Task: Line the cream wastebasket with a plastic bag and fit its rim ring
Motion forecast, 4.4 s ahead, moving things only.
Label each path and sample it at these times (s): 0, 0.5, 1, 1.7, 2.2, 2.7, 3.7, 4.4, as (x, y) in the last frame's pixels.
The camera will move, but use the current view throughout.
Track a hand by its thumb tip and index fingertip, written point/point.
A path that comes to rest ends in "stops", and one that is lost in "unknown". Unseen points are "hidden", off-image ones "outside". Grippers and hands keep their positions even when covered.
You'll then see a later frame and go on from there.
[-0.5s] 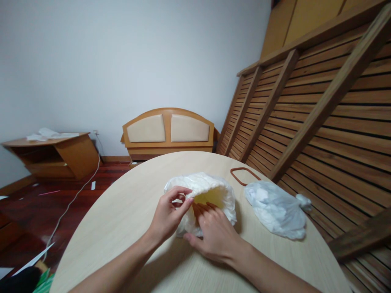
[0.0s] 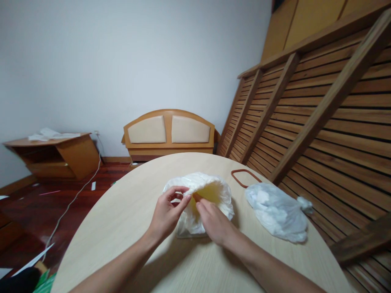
cream wastebasket: (203, 197) (201, 192) (201, 192) (203, 208) (204, 209) (209, 214) (214, 220) (212, 219)
translucent white plastic liner bag: (200, 199) (200, 206) (199, 205) (205, 209) (205, 212) (210, 214) (216, 219) (214, 219)
left hand: (192, 195)/(189, 192) (187, 189)/(185, 187) (189, 192)/(187, 190) (193, 199)/(193, 196) (193, 200)/(193, 197) (197, 214)/(202, 209) (202, 227)/(210, 223) (198, 217)/(205, 213)

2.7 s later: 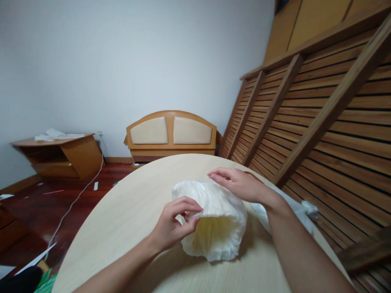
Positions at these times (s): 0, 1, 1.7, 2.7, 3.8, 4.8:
cream wastebasket: (211, 218) (216, 224) (214, 223) (203, 208) (202, 209) (200, 200)
translucent white plastic liner bag: (212, 218) (218, 223) (216, 223) (205, 219) (203, 219) (201, 206)
left hand: (199, 218)/(204, 213) (204, 231)/(213, 228) (200, 221)/(207, 217) (182, 191)/(181, 177) (188, 201)/(195, 189) (185, 202)/(186, 183)
right hand: (210, 179)/(207, 179) (214, 181)/(211, 181) (206, 177)/(203, 182) (207, 175)/(201, 177) (201, 198)/(201, 198) (200, 189)/(201, 189)

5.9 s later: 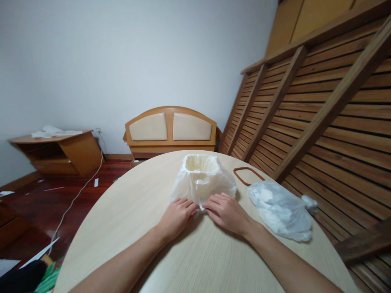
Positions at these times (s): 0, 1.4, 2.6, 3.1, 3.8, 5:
cream wastebasket: (202, 179) (202, 179) (202, 179) (204, 182) (199, 192) (201, 191)
translucent white plastic liner bag: (203, 184) (204, 184) (206, 186) (207, 189) (200, 198) (203, 197)
left hand: (195, 210)/(196, 212) (195, 208)/(197, 209) (191, 200)/(197, 192) (203, 172)/(202, 169) (201, 180)/(202, 177) (201, 181)/(202, 181)
right hand: (207, 210)/(205, 210) (203, 218)/(202, 206) (206, 219)/(202, 222) (207, 227)/(202, 227) (209, 181)/(204, 179) (214, 182)/(212, 179)

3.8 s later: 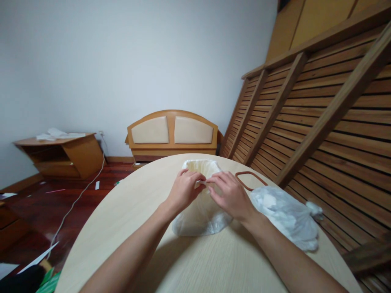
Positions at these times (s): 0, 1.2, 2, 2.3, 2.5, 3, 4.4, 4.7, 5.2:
cream wastebasket: (201, 198) (203, 197) (204, 197) (205, 198) (204, 198) (204, 200) (208, 206) (209, 209) (202, 202)
translucent white plastic liner bag: (202, 203) (206, 203) (206, 203) (206, 203) (206, 204) (205, 205) (209, 214) (210, 216) (201, 216)
left hand: (203, 185)/(204, 183) (203, 187)/(204, 187) (205, 189)/(205, 189) (206, 190)/(206, 189) (207, 191)/(207, 191) (205, 179)/(201, 164) (197, 177)/(199, 178) stops
right hand: (211, 187)/(207, 185) (217, 188)/(215, 184) (228, 186)/(218, 166) (232, 175)/(224, 164) (220, 165)/(221, 155) (217, 176)/(210, 164) (221, 178)/(214, 169) (223, 180)/(215, 172) (199, 206)/(205, 211)

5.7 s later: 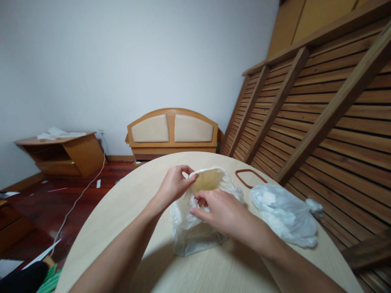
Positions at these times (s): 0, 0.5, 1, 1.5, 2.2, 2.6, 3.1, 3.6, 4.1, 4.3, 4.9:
cream wastebasket: (202, 199) (202, 201) (199, 200) (201, 196) (203, 196) (209, 203) (209, 205) (209, 207) (209, 207) (208, 207) (209, 204)
translucent white plastic liner bag: (199, 214) (199, 215) (199, 213) (199, 215) (201, 214) (209, 214) (209, 215) (209, 214) stops
left hand: (197, 174)/(195, 177) (196, 172)/(194, 176) (194, 170)/(191, 175) (198, 174)/(196, 178) (201, 177)/(200, 178) (199, 174)/(197, 176) (200, 174)/(199, 171) (201, 177)/(202, 177) (202, 177)/(203, 176) (202, 176)/(202, 178) (191, 188)/(194, 171)
right hand: (192, 208)/(196, 207) (192, 210)/(194, 200) (205, 211)/(203, 208) (196, 198)/(200, 204) (202, 194)/(207, 198) (228, 177)/(225, 168) (226, 176)/(226, 177) (224, 176)/(214, 171) (224, 176)/(219, 180) (223, 176)/(216, 179) (223, 176)/(216, 178)

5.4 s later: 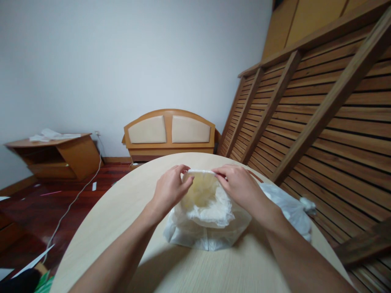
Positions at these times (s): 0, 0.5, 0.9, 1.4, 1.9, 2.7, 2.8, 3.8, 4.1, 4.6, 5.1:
translucent white plastic liner bag: (206, 213) (208, 222) (208, 220) (208, 221) (206, 215) stops
brown rim ring: (255, 177) (255, 177) (255, 177) (255, 177) (255, 177) (246, 178) (245, 178) (198, 166) (199, 167) (204, 169) (205, 168)
left hand: (191, 177)/(190, 172) (193, 174)/(193, 172) (195, 171)/(191, 167) (203, 206)/(197, 166) (204, 199)/(195, 164) (208, 196)/(210, 189) (206, 187)/(208, 183) (184, 158)/(183, 156) (182, 162)/(182, 157) (186, 164)/(188, 160) (183, 162)/(190, 159)
right hand: (217, 175)/(208, 175) (216, 172)/(210, 172) (215, 168)/(212, 167) (216, 211)/(213, 162) (217, 192)/(214, 161) (243, 183)/(241, 185) (243, 182)/(240, 184) (207, 185)/(199, 183) (219, 161)/(216, 154) stops

